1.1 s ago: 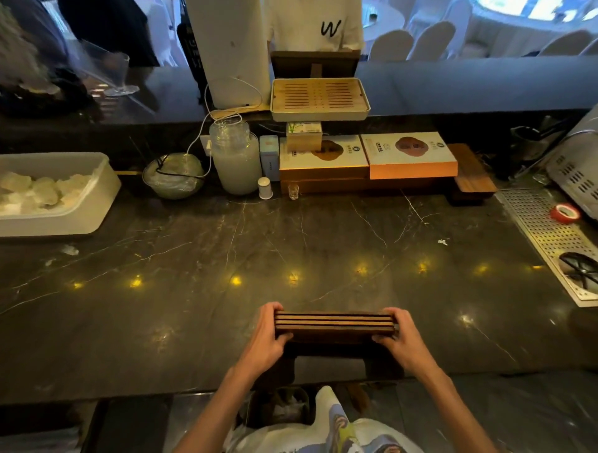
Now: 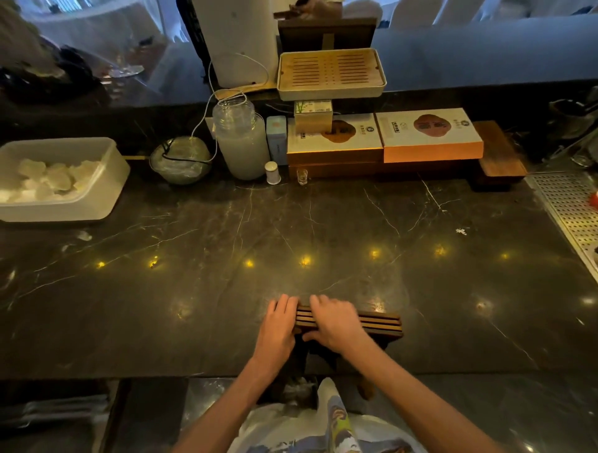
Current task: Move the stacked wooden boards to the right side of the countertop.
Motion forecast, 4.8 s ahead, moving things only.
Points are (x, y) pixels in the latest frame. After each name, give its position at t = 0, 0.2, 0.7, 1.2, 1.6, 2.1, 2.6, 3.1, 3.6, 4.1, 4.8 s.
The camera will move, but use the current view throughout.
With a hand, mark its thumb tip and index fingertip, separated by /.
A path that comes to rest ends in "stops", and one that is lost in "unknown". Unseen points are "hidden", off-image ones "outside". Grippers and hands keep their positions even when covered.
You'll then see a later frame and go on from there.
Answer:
stack of dark wooden boards: (344, 323) (345, 324) (375, 314) (461, 327) (571, 351) outside outside outside (543, 130) (508, 134) (499, 138)
left hand: (297, 327)/(301, 303) (294, 328)/(300, 304) (347, 318)/(331, 276) (467, 337)/(443, 303) (580, 361)/(545, 324) outside/(574, 326) outside/(590, 254) outside/(568, 140) (540, 124)/(535, 141) (509, 160)/(495, 167) (485, 156)/(491, 168)
right hand: (304, 334)/(314, 305) (305, 330)/(309, 301) (352, 322)/(355, 293) (462, 337)/(455, 308) (572, 358)/(560, 321) outside/(596, 331) outside outside (562, 143)/(543, 155) (520, 146)/(519, 152) (513, 104)/(492, 119)

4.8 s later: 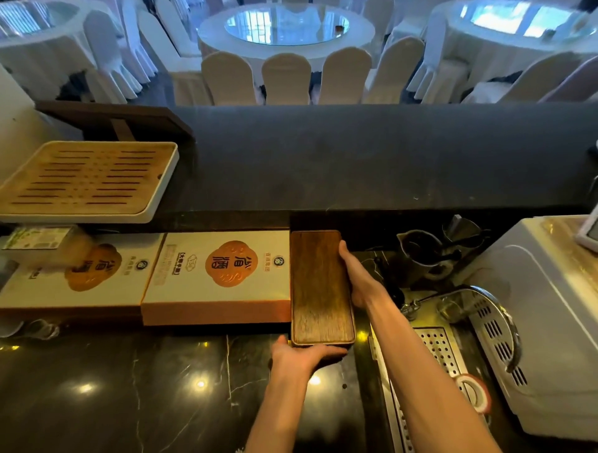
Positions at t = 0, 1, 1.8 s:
left hand: (294, 321)/(313, 329) (289, 326)/(311, 325) (295, 326)/(289, 321)
right hand: (339, 241)/(318, 253) (346, 277)/(324, 287) (334, 338)/(341, 319)

